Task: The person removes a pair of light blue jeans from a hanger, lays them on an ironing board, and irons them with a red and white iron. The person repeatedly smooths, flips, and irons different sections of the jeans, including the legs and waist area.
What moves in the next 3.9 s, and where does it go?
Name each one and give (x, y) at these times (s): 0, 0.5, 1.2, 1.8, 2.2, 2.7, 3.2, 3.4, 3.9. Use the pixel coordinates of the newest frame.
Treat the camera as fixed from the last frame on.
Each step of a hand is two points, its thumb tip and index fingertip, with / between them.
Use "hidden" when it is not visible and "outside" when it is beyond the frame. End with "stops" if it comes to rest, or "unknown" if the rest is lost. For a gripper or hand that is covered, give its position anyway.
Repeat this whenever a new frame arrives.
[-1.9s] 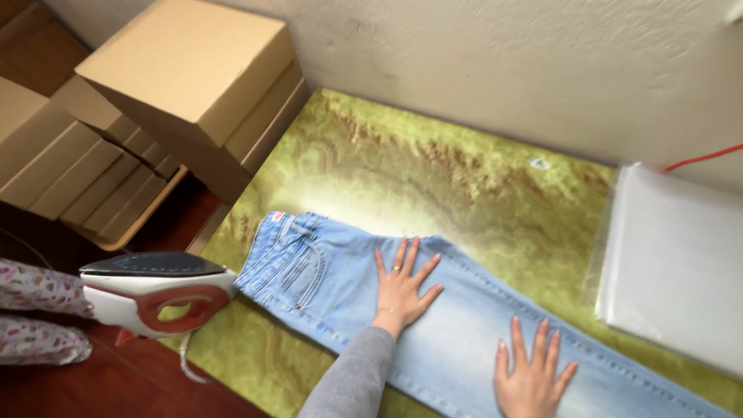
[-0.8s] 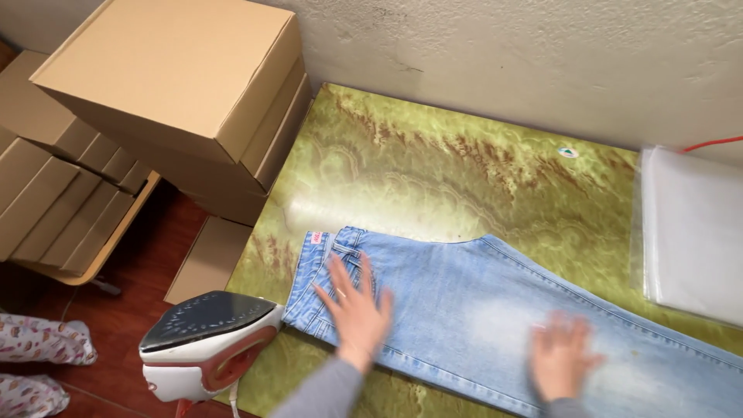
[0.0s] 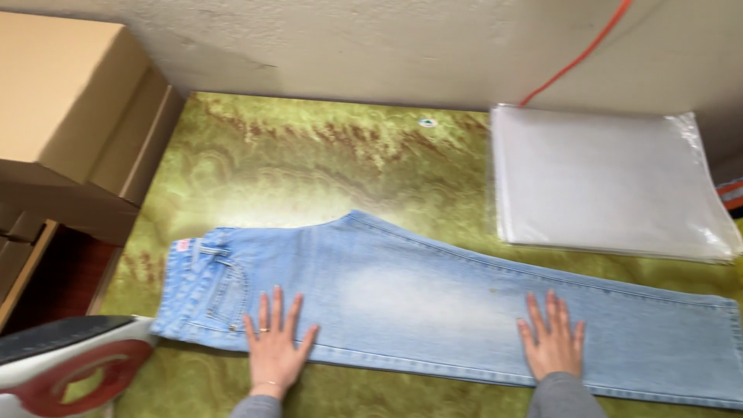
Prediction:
red and white iron: (70, 369) (70, 369) (70, 369) (70, 369) (138, 338) (129, 362) (225, 282) (255, 288) (316, 282)
left hand: (315, 327)/(298, 293) (362, 310)/(339, 288) (474, 298)/(461, 266) (257, 410)/(243, 397) (122, 408)/(80, 405) outside/(71, 404) (183, 299)/(192, 285) (232, 289)/(230, 271) (226, 316)/(211, 284)
right hand: (521, 322)/(530, 293) (596, 314)/(623, 295) (696, 310)/(713, 294) (401, 338)/(390, 315) (272, 356)/(266, 346) outside/(84, 417) (167, 291)/(186, 271) (214, 286)/(235, 263) (294, 279)/(304, 274)

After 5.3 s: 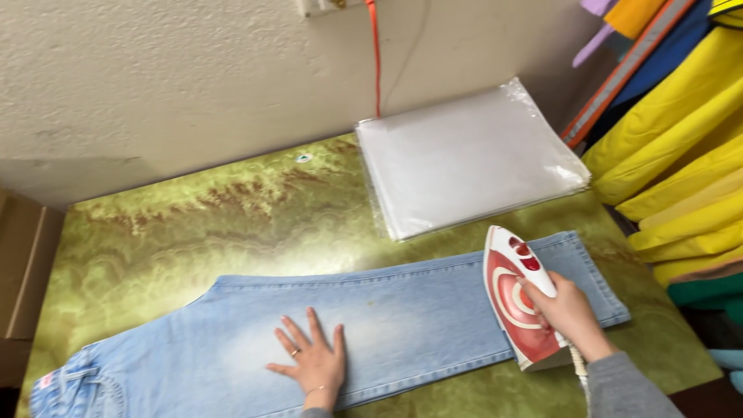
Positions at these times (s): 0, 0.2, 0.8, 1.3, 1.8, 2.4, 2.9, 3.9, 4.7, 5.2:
red and white iron: (522, 297) (574, 288) (590, 291) (556, 293) (410, 328) (262, 369) (133, 406) outside outside outside
left hand: (338, 326)/(309, 308) (334, 327)/(304, 310) (605, 304)/(574, 288) (588, 299)/(559, 298) (433, 332)/(424, 324) (289, 358)/(289, 354) (179, 403)/(183, 389) outside outside (251, 388)/(242, 374)
right hand: (521, 283)/(526, 289) (570, 274)/(573, 284) (633, 273)/(609, 280) (624, 288)/(594, 290) (479, 296)/(481, 285) (323, 319)/(331, 291) (328, 320)/(332, 291) (135, 394)/(152, 353) outside outside/(278, 397)

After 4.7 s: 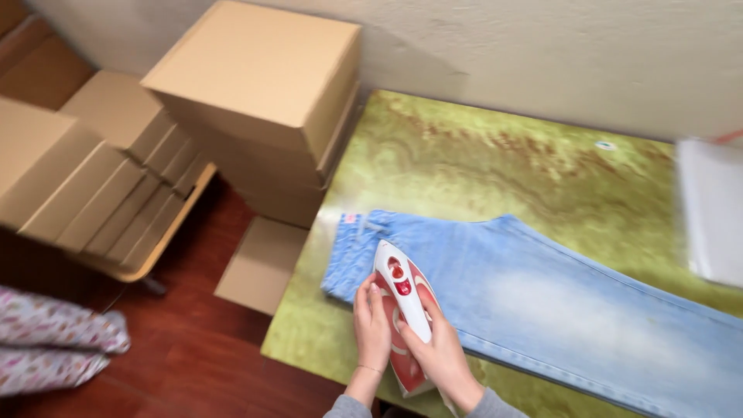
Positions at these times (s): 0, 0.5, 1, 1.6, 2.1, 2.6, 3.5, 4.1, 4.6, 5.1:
red and white iron: (406, 313) (552, 359) outside outside outside outside (531, 366) (347, 328) (330, 317) (300, 281)
left hand: (373, 288)/(375, 276) (497, 317)/(474, 299) (497, 328)/(462, 288) (499, 325)/(490, 294) outside outside (563, 387)/(534, 362) (368, 341)/(364, 325) (335, 314)/(326, 314) (314, 325)/(295, 303)
right hand: (400, 321)/(414, 286) (551, 358)/(554, 343) outside outside outside outside (583, 349)/(578, 327) (545, 323)/(563, 301) (482, 303)/(501, 279) (517, 299)/(541, 279)

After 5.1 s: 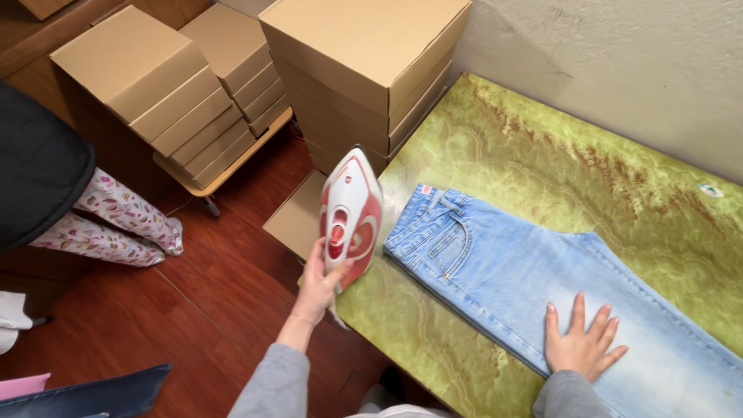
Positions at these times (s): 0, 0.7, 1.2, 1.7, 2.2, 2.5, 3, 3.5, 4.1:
light blue jeans: (592, 302) (592, 302) (592, 302) (592, 302) (618, 369) (641, 338) (591, 380) stops
red and white iron: (351, 221) (333, 261) (341, 248) stops
left hand: (352, 261)/(340, 239) (333, 297)/(320, 275) (446, 311)/(442, 302) (472, 245)/(477, 215) (483, 252)/(469, 229) (445, 225)/(492, 225) (460, 321)/(461, 284) (591, 390)/(576, 344) (568, 374)/(552, 338)
right hand: (550, 306)/(581, 296) (552, 308)/(581, 298) outside outside outside unknown

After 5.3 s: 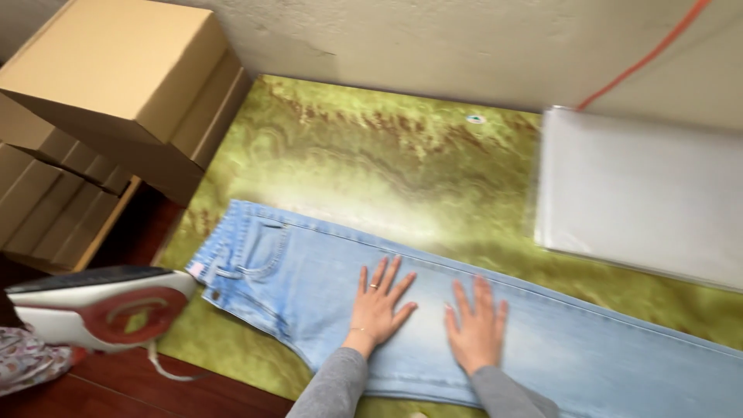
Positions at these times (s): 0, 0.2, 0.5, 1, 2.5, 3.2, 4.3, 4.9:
red and white iron: (104, 310) (104, 310) (104, 310) (104, 310) (117, 282) (219, 248) (430, 311) (688, 393)
left hand: (416, 305)/(415, 272) (334, 264)/(327, 233) (282, 235)/(258, 209) (365, 342)/(369, 304) (146, 302)/(119, 287) (211, 263)/(218, 259) (404, 303)/(385, 267) (412, 302)/(387, 269)
right hand: (448, 310)/(456, 282) (461, 304)/(483, 279) (465, 303)/(489, 280) (465, 303)/(488, 281) (133, 370)/(147, 335) (209, 254)/(233, 239) (430, 331)/(453, 306) (696, 414)/(701, 397)

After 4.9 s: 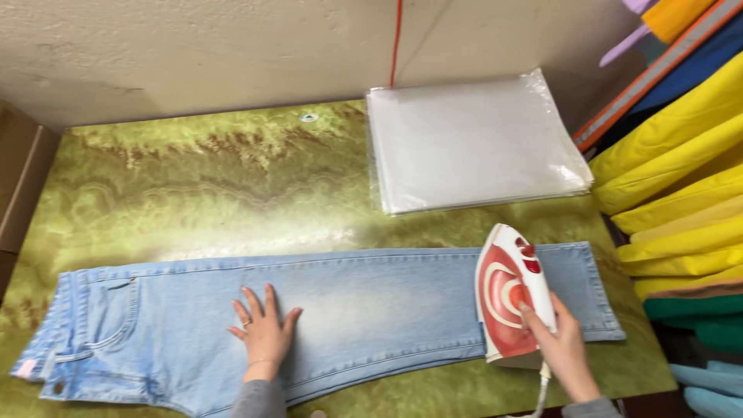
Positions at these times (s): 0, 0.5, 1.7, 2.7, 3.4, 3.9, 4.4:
red and white iron: (512, 294) (587, 297) (430, 292) (85, 341) (59, 351) (47, 385) (205, 355)
left hand: (299, 308)/(267, 285) (301, 311)/(289, 285) (465, 306)/(448, 294) (101, 344)/(108, 334) outside/(6, 391) outside/(66, 417) (195, 351)/(200, 329)
right hand: (522, 308)/(526, 293) (595, 309)/(604, 293) (470, 288)/(460, 281) (318, 298)/(324, 274) (40, 334)/(69, 322) (24, 374)/(36, 373) (186, 375)/(203, 361)

